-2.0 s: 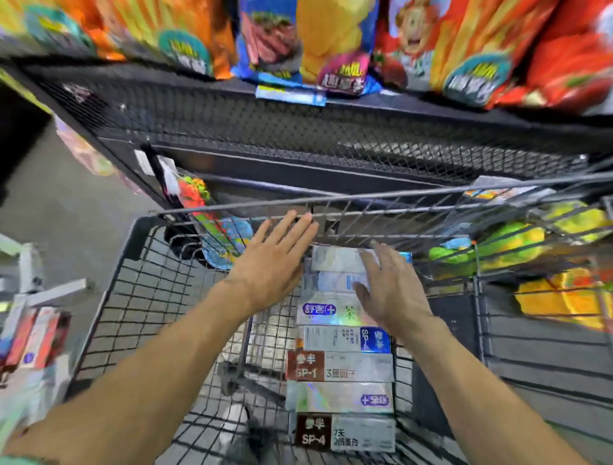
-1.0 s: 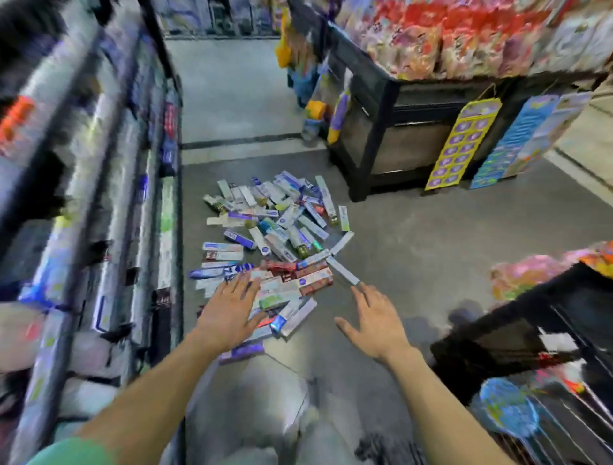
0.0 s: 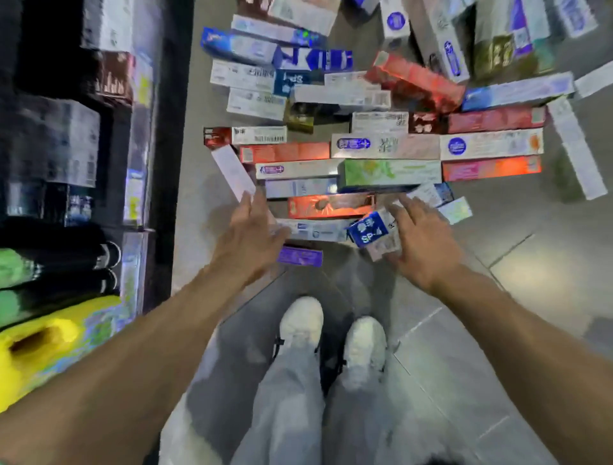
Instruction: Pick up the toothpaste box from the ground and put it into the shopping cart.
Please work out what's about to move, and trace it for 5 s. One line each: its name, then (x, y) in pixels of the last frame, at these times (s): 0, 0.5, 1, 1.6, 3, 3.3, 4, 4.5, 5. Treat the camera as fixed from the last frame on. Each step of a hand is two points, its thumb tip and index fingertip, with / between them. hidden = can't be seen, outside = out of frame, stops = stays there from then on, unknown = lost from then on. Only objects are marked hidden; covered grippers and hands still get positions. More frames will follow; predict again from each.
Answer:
pale pink tea toothpaste box with purple logo: (243, 190) (244, 191) (281, 185) hidden hidden hidden outside outside outside
blue and white SP-4 toothpaste box: (391, 220) (387, 217) (375, 188) hidden hidden hidden hidden hidden hidden
left hand: (285, 225)/(260, 189) (261, 192)/(241, 194) (283, 202)/(284, 197) unknown
right hand: (385, 259)/(391, 209) (387, 231)/(384, 198) (345, 180)/(379, 180) unknown

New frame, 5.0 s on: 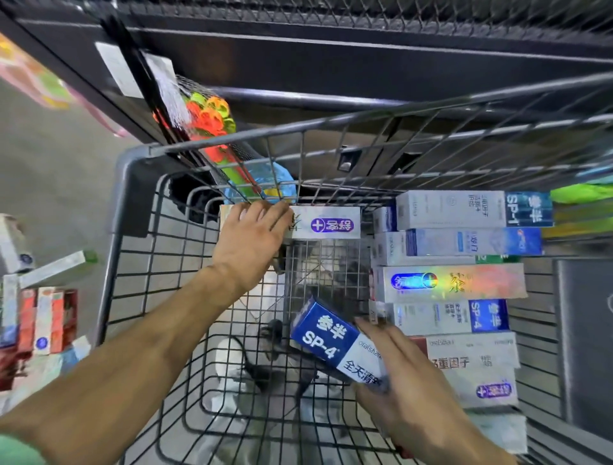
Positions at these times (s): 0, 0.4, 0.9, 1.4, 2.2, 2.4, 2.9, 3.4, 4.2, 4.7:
blue and white SP-4 toothpaste box: (360, 357) (313, 313) (280, 257) (270, 253) (267, 270) stops
left hand: (270, 243)/(288, 201) (237, 239)/(232, 163) (211, 248)/(190, 169) (212, 249)/(195, 171) (28, 343)/(18, 190) unknown
right hand: (351, 379)/(354, 308) (317, 334)/(316, 278) (296, 285)/(281, 240) (294, 288)/(277, 241) (221, 385)/(300, 259) outside/(2, 353) unknown

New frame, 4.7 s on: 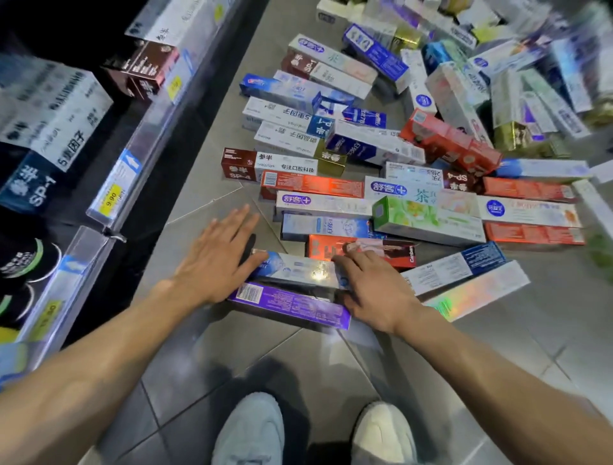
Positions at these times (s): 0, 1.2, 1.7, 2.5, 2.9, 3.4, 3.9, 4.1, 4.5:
light blue Crest toothpaste box: (304, 270) (377, 222) (364, 195) hidden hidden hidden hidden hidden hidden
white and purple toothpaste box with orange fruit: (290, 304) (301, 292) (299, 195) hidden hidden hidden hidden hidden hidden
left hand: (268, 252)/(256, 212) (310, 305)/(288, 286) (304, 176)/(306, 187) unknown
right hand: (342, 300)/(338, 258) (384, 232)/(367, 239) (361, 204)/(358, 210) unknown

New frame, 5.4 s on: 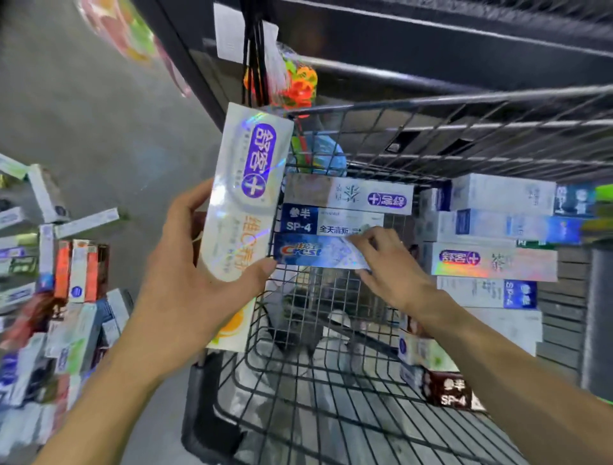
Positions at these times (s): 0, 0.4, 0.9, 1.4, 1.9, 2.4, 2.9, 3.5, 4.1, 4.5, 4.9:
white and purple toothpaste box with orange fruit: (239, 227) (290, 237) (339, 285) (330, 290) (323, 294) (328, 278) (328, 278) (328, 278) hidden hidden hidden
left hand: (275, 270)/(232, 190) (311, 286)/(281, 193) (329, 301)/(348, 259) (314, 301)/(314, 274) (280, 299)/(304, 271) (326, 295)/(333, 245) (336, 264)/(327, 210) unknown
right hand: (363, 274)/(354, 240) (358, 270)/(361, 244) (402, 252)/(410, 227) (408, 252)/(410, 226) (403, 252)/(409, 224) (407, 256)/(411, 230) (401, 250)/(407, 210) unknown

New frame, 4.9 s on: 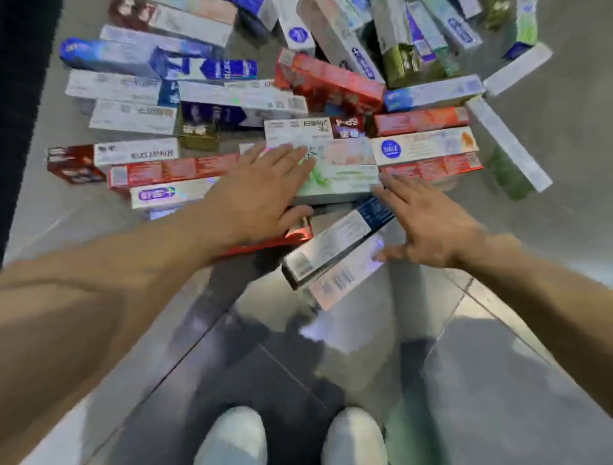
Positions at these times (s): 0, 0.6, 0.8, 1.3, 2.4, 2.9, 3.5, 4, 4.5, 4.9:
teal and white SP-1 toothpaste box: (337, 240) (337, 240) (337, 240) (337, 240) (357, 227) (452, 35) hidden hidden hidden hidden
pale pink tea toothpaste box with purple logo: (352, 269) (352, 269) (352, 269) (362, 249) (439, 227) outside hidden hidden hidden hidden
left hand: (304, 206)/(302, 161) (299, 218)/(299, 165) (293, 206)/(294, 151) (290, 206)/(289, 151) (365, 211)/(358, 211) outside/(472, 6) unknown
right hand: (370, 251)/(372, 181) (357, 286)/(353, 215) (357, 280)/(351, 218) (374, 257)/(363, 226) (460, 204)/(431, 217) outside unknown

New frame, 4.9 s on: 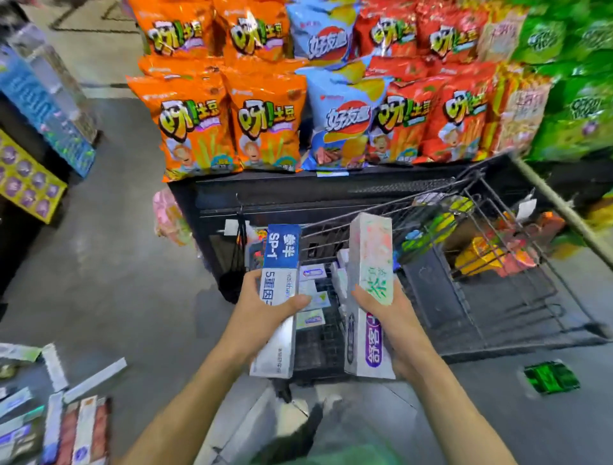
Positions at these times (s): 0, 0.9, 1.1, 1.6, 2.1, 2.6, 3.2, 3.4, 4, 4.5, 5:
teal and white SP-1 toothpaste box: (278, 300) (305, 341) (303, 338) (301, 338) (301, 338) (301, 338) hidden hidden hidden hidden hidden
pale pink tea toothpaste box with purple logo: (370, 295) (358, 293) (357, 296) (326, 335) (301, 360) (301, 352) hidden hidden hidden hidden hidden
left hand: (308, 300)/(276, 275) (304, 350)/(311, 319) (302, 345)/(306, 317) (280, 313)/(266, 291) (278, 315)/(264, 293) (278, 314)/(265, 293) (92, 435)/(64, 419) outside outside outside outside
right hand: (351, 292)/(360, 276) (347, 305)/(361, 289) (347, 311)/(359, 294) (334, 348)/(324, 325) (312, 364)/(299, 348) (304, 343)/(302, 325) (158, 393)/(179, 350) outside/(6, 443) outside outside outside

